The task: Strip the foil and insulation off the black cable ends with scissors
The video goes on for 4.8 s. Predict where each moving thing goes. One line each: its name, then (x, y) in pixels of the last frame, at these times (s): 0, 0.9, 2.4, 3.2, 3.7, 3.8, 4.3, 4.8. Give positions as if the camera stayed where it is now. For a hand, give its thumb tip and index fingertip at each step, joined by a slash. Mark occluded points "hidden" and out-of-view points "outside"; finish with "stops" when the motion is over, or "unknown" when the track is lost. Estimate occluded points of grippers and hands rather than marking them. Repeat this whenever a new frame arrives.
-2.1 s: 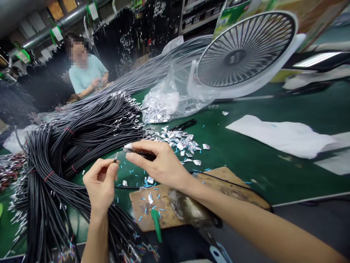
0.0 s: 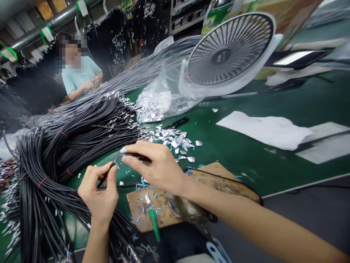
dark brown thread snips: (136, 156) (139, 162) (131, 154) (132, 169) (133, 167) (133, 165) (135, 165) (138, 159)
left hand: (112, 166)/(113, 165) (118, 169)/(115, 164) (108, 170)/(111, 165) (107, 173)/(110, 169) (109, 172)/(109, 165) (109, 172)/(106, 165) (104, 166)/(111, 182) (116, 169)/(119, 179)
right hand: (121, 157)/(120, 155) (127, 162)/(123, 167) (120, 157)/(112, 150) (118, 165)/(116, 177) (119, 162)/(117, 176) (120, 161)/(113, 168) (122, 161)/(115, 165) (115, 163)/(126, 166)

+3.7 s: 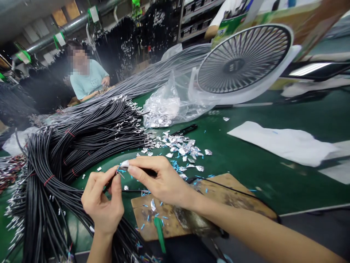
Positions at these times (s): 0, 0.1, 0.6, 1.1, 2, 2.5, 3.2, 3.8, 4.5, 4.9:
dark brown thread snips: (141, 171) (142, 169) (143, 169) (147, 163) (170, 131) (145, 151) (162, 138) (137, 167) (144, 154) (140, 163)
black cable: (110, 180) (111, 179) (115, 173) (119, 175) (125, 175) (120, 175) (123, 174) (122, 174) (119, 169) (122, 170)
left hand: (116, 175)/(117, 167) (116, 174)/(113, 167) (111, 168)/(117, 185) (123, 172)/(125, 182) (123, 171)/(125, 189) (125, 173)/(125, 174) (121, 171)/(123, 189) (122, 170)/(123, 185) (121, 168)/(122, 173) (125, 170)/(127, 173)
right hand: (127, 166)/(124, 179) (129, 164)/(121, 171) (131, 165)/(123, 168) (124, 166)/(134, 170) (153, 134)/(157, 144) (124, 156)/(132, 164) (136, 142)/(145, 155) (130, 163)/(137, 170) (137, 151)/(134, 154) (135, 162)/(129, 165)

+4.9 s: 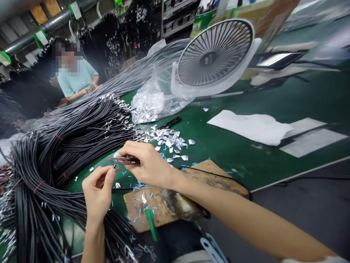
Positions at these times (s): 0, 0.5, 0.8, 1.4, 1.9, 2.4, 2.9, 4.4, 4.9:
dark brown thread snips: (127, 160) (131, 164) (131, 160) (128, 151) (135, 159) (128, 165) (127, 166) (134, 158) (128, 170)
black cable: (111, 169) (106, 168) (106, 170) (113, 174) (107, 169) (109, 171) (109, 171) (105, 178) (98, 177)
left hand: (114, 169)/(116, 171) (108, 166)/(112, 171) (110, 169)/(112, 171) (116, 173)/(119, 176) (110, 168)/(113, 168) (112, 169)/(116, 171) (113, 170)/(116, 173) (110, 176)/(112, 176) (101, 174)/(103, 175)
right hand: (122, 160)/(117, 163) (118, 164)/(115, 165) (116, 160)/(114, 164) (122, 171)/(127, 175) (122, 162)/(126, 170) (123, 165)/(115, 168) (121, 166)/(115, 169) (114, 161)/(121, 170) (114, 169)/(107, 172)

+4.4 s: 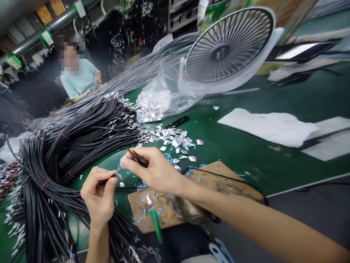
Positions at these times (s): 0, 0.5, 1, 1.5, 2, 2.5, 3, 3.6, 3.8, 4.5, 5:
dark brown thread snips: (139, 159) (133, 170) (136, 168) (137, 167) (141, 160) (134, 152) (133, 165) (137, 162) (134, 169) (132, 171) (130, 172)
left hand: (115, 176)/(117, 176) (106, 174)/(107, 175) (106, 174)/(107, 174) (103, 174)/(109, 174) (111, 172)/(112, 171) (117, 171)/(120, 173) (117, 172)/(119, 172) (115, 172)/(117, 172) (114, 173)/(116, 174) stops
right hand: (119, 162)/(126, 171) (118, 170)/(112, 172) (119, 167)/(115, 173) (121, 164)/(114, 167) (120, 162)/(126, 169) (115, 167)/(125, 169) (124, 160)/(131, 171) (121, 161)/(125, 170) (122, 168)/(121, 171) (125, 168)/(122, 172) (127, 165)/(125, 167)

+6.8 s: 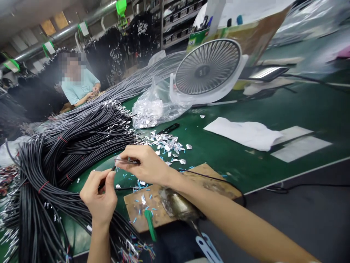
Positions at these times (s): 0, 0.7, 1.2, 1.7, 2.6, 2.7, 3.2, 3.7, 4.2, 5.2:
dark brown thread snips: (128, 162) (135, 156) (137, 158) (135, 158) (138, 158) (138, 158) (137, 161) (137, 163) (138, 169) (139, 158)
left hand: (111, 171)/(114, 173) (110, 173)/(113, 175) (113, 174)/(114, 177) (114, 173)/(116, 177) (110, 172)/(115, 179) (110, 172)/(115, 177) (112, 172)/(116, 180) (113, 172)/(117, 179) (114, 173)/(114, 168) (110, 174)/(114, 171)
right hand: (116, 163)/(119, 167) (118, 161)/(114, 152) (120, 163)/(115, 157) (124, 162)/(114, 160) (121, 166)/(115, 161) (122, 167)/(116, 163) (120, 169)/(116, 162) (120, 169)/(111, 149) (123, 171)/(113, 152) (119, 167)/(112, 164)

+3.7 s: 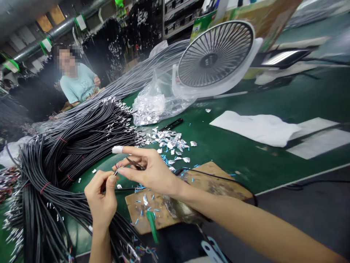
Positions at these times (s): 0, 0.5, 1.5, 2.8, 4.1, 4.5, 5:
dark brown thread snips: (137, 164) (137, 171) (138, 159) (135, 162) (137, 161) (136, 159) (129, 170)
black cable: (112, 176) (111, 175) (107, 176) (110, 179) (128, 202) stops
black cable: hidden hidden hidden hidden hidden (101, 195) (108, 176)
left hand: (112, 173)/(116, 181) (113, 174)/(113, 169) (108, 176)/(113, 173) (113, 177)/(119, 175) (122, 228)/(131, 230) (106, 192)/(111, 189) (109, 174)/(113, 171)
right hand: (118, 171)/(109, 150) (122, 173)/(110, 153) (116, 170)/(110, 166) (112, 171)/(124, 174) (116, 166)/(136, 171) (118, 159)/(130, 173) (122, 170)/(116, 172)

